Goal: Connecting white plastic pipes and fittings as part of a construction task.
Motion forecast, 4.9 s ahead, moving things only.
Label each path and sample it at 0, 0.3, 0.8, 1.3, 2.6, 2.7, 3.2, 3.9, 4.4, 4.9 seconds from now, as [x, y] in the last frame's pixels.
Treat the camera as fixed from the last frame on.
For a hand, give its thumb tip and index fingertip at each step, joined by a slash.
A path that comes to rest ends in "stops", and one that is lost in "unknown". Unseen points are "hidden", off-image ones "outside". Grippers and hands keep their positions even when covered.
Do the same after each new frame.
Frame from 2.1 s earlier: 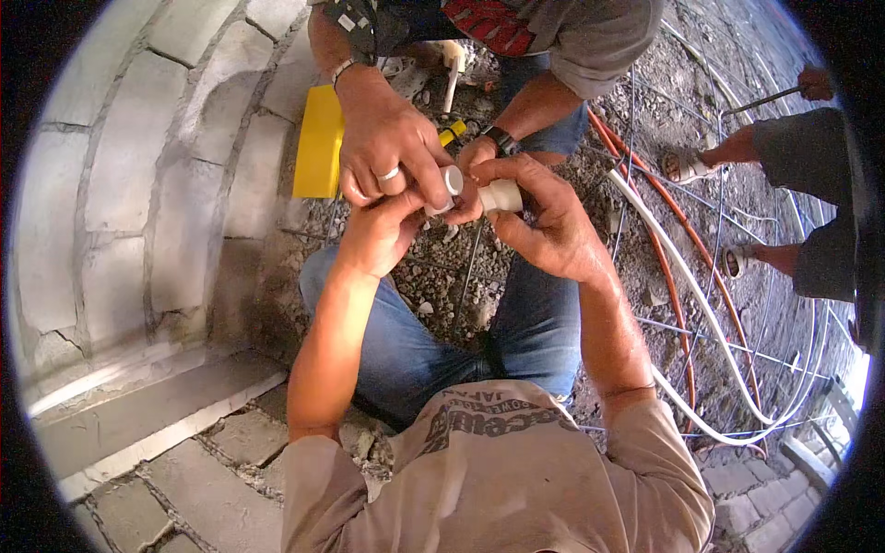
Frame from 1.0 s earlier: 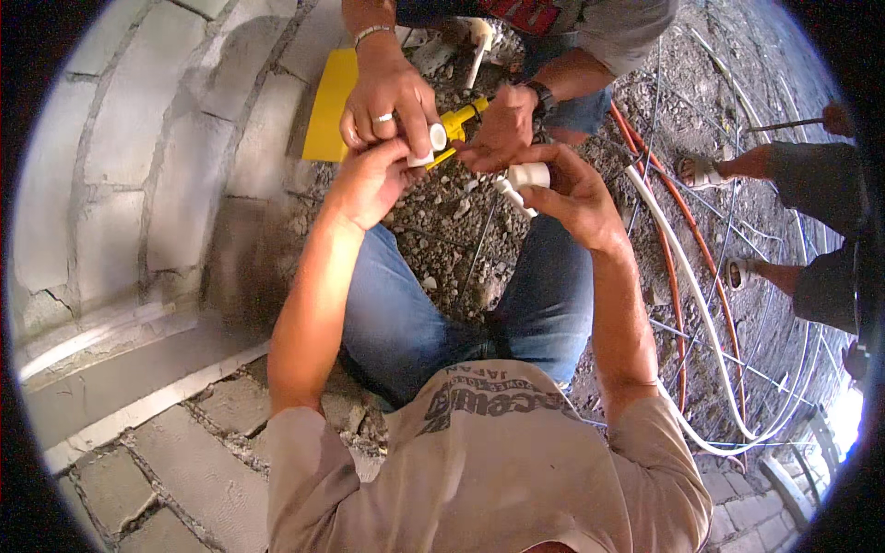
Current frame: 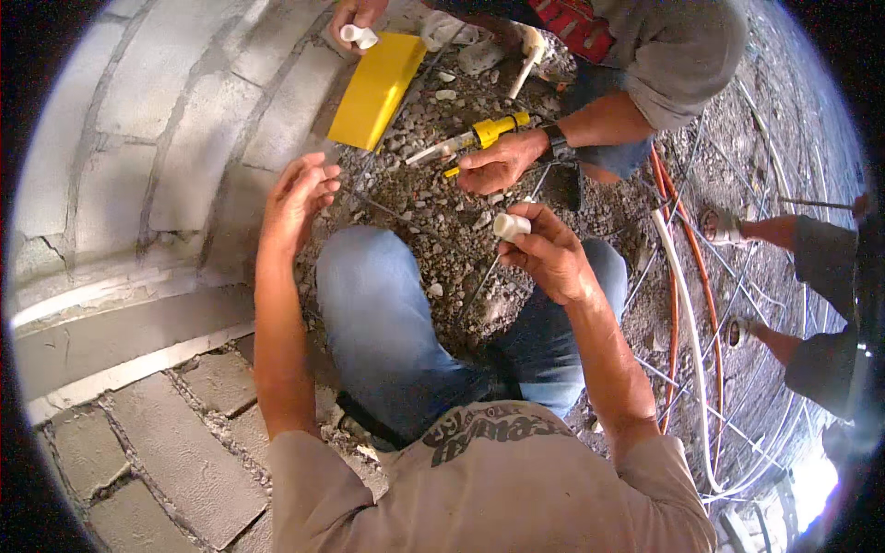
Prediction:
white plastic elbow fitting: [359, 37] [359, 37] [359, 37] [343, 69] [395, 138] [395, 136] [385, 135] [385, 135] [373, 162] [369, 176]
cream plastic pipe fitting: [510, 227] [490, 212] [407, 125] [385, 98] [432, 197] [429, 205] hidden hidden hidden hidden
left hand: [316, 167]/[323, 157] [337, 134]/[336, 124] [351, 76]/[377, 66] [364, 84]/[381, 74] [412, 144]/[410, 143] [412, 141]/[409, 139] [401, 138]/[402, 134] [403, 140]/[403, 136] [387, 174]/[400, 163] [384, 186]/[399, 170]
right hand: [517, 231]/[508, 211] [499, 210]/[491, 199] [393, 105]/[406, 99] [367, 76]/[384, 85] [419, 197]/[430, 190] [413, 201]/[430, 186] [409, 176]/[427, 155] [403, 188]/[421, 166] [442, 275]/[461, 245] [441, 289]/[467, 253]

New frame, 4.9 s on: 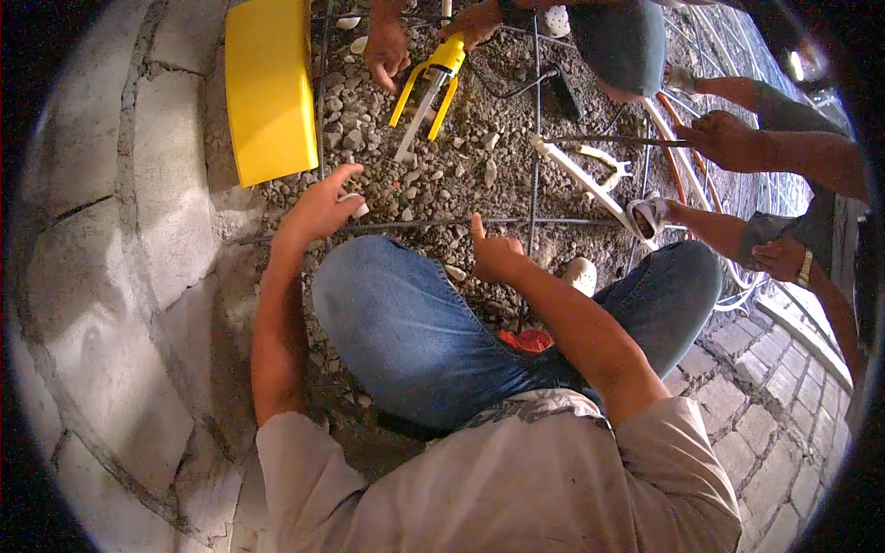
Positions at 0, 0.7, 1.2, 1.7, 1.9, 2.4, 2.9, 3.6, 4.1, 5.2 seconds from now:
white plastic elbow fitting: [355, 206] [363, 207] [370, 200] [373, 199] [377, 199] [364, 163] [372, 139] [366, 126] [370, 108] [404, 120]
cream plastic pipe fitting: hidden hidden hidden hidden hidden hidden [496, 247] [570, 175] [418, 114] [418, 114]
left hand: [360, 201]/[359, 168] [355, 201]/[355, 167] [359, 196]/[357, 166] [366, 195]/[364, 167] [371, 196]/[369, 169] [357, 159]/[348, 150] [354, 134]/[354, 121] [342, 128]/[353, 113] [332, 116]/[345, 100] [335, 127]/[340, 113]
right hand: [482, 267]/[482, 214] [475, 268]/[476, 214] [480, 267]/[476, 216] [479, 266]/[478, 216] [479, 266]/[478, 215] [478, 268]/[478, 214] [490, 239]/[483, 234] [570, 194]/[570, 162] [622, 236]/[630, 192] [482, 405]/[460, 331]

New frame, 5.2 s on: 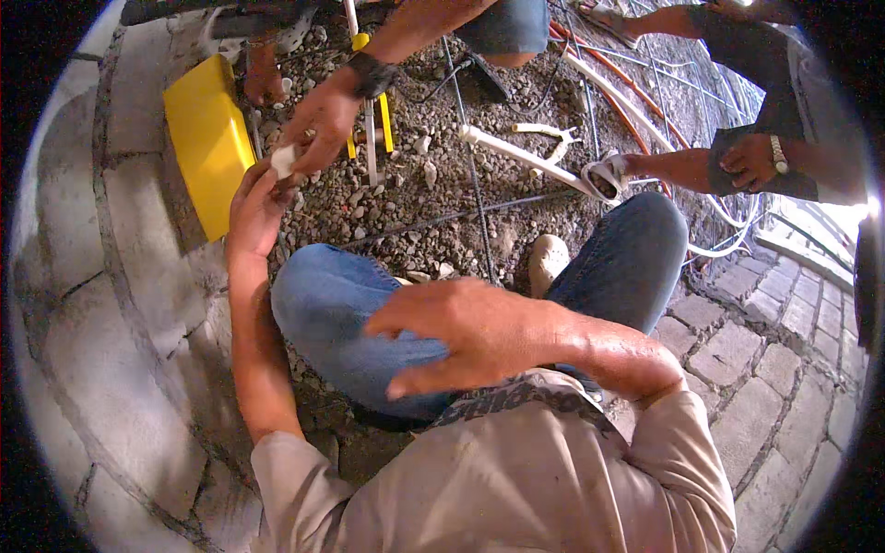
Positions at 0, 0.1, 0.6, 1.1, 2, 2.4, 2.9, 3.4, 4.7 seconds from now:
white plastic elbow fitting: [285, 162] [463, 164] stops
left hand: [268, 173]/[273, 159] [275, 164]/[280, 151] [275, 318]/[262, 282] [340, 386]/[315, 336] [381, 400]/[378, 369] [385, 403]/[379, 372] [385, 404]/[383, 372] [381, 403]/[380, 374] [376, 399]/[376, 368]
right hand: [403, 393]/[373, 328] [442, 346]/[431, 301] [470, 173]/[467, 140] [500, 244]/[484, 194] [664, 308]/[675, 280] [662, 306]/[674, 277] [662, 304]/[674, 275] [664, 305]/[676, 278] [663, 307]/[678, 282]

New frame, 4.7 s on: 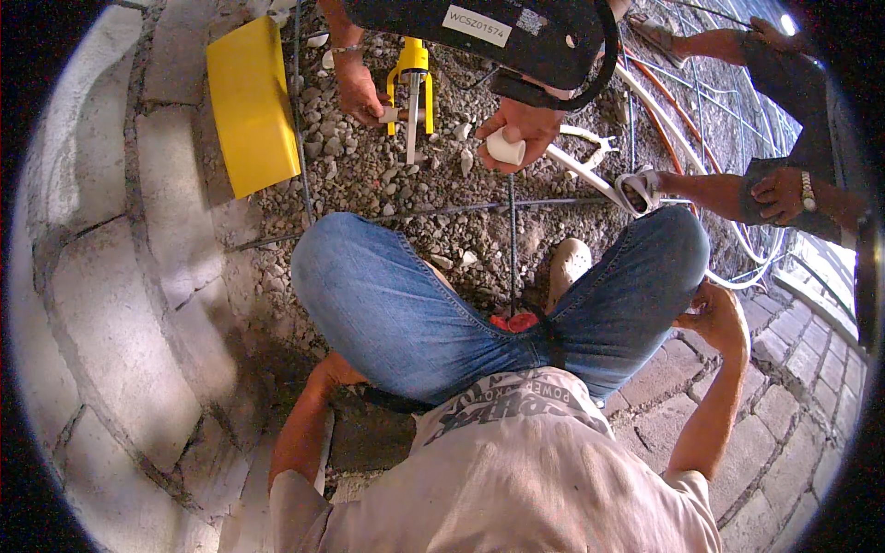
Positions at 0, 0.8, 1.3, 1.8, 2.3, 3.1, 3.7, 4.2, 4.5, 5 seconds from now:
long white plastic pipe: [581, 170] [581, 170] [598, 184] [610, 208] [612, 205] [511, 154] [521, 164] stops
left hand: [381, 377]/[385, 346] [374, 377]/[379, 345] [370, 373]/[363, 338] [377, 386]/[363, 336] [400, 391]/[390, 342] [398, 391]/[391, 344] [386, 393]/[385, 344] [384, 393]/[381, 352] [387, 389]/[382, 347] [389, 393]/[388, 352]
right hand: [678, 327]/[696, 305] [688, 311]/[704, 289] [510, 147]/[519, 129] [510, 160]/[504, 144] [514, 167]/[513, 147] [513, 159]/[509, 140] [536, 176]/[540, 165] [537, 180]/[534, 171] [537, 181]/[536, 174] [538, 182]/[539, 177]

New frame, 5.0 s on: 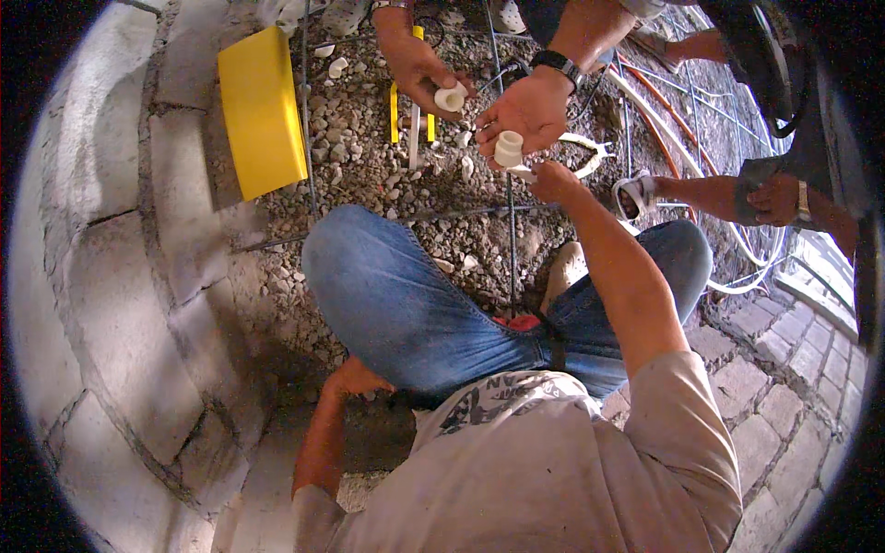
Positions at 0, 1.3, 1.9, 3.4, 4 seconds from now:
long white plastic pipe: [524, 173] [517, 167] [519, 169] [566, 195] [566, 195]
right hand: [536, 187]/[537, 183] [535, 185]/[538, 181] [532, 195]/[538, 185] [735, 539]/[707, 538] [481, 216]/[495, 169]

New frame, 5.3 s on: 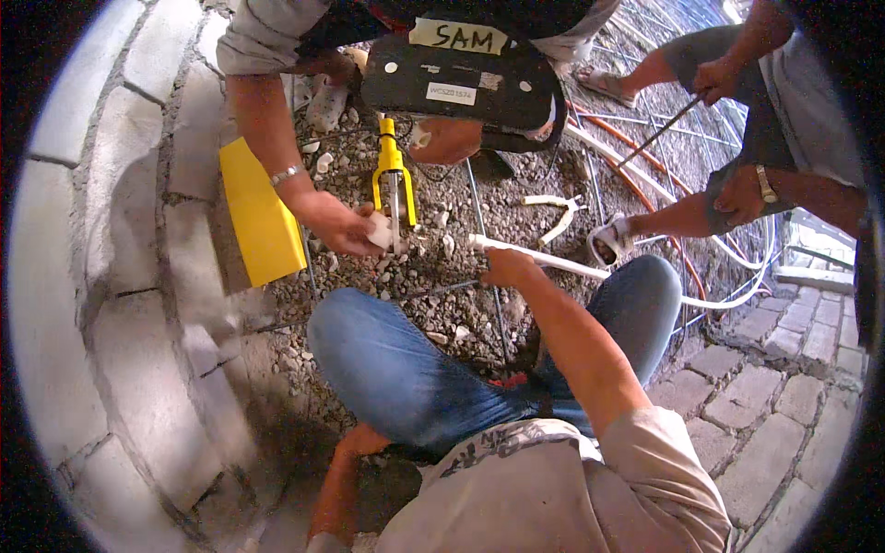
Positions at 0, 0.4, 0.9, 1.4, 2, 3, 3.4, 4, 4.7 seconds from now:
long white plastic pipe: [553, 261] [545, 258] [545, 258] [545, 258] [545, 258] [545, 258] [544, 258] [545, 258] [594, 257]
left hand: [398, 435]/[399, 417] [404, 439]/[398, 418] [409, 441]/[407, 419] [408, 435]/[406, 412] [410, 438]/[406, 414] [409, 438]/[404, 415] [403, 442]/[400, 416] [400, 445]/[396, 419] [488, 214]/[474, 188]
right hand: [486, 277]/[490, 257] [482, 291]/[497, 250] [475, 312]/[484, 290] [475, 304]/[484, 273] [479, 312]/[487, 284] [476, 316]/[484, 279] [463, 285]/[475, 240] [465, 272]/[478, 238] [502, 239]/[507, 220]

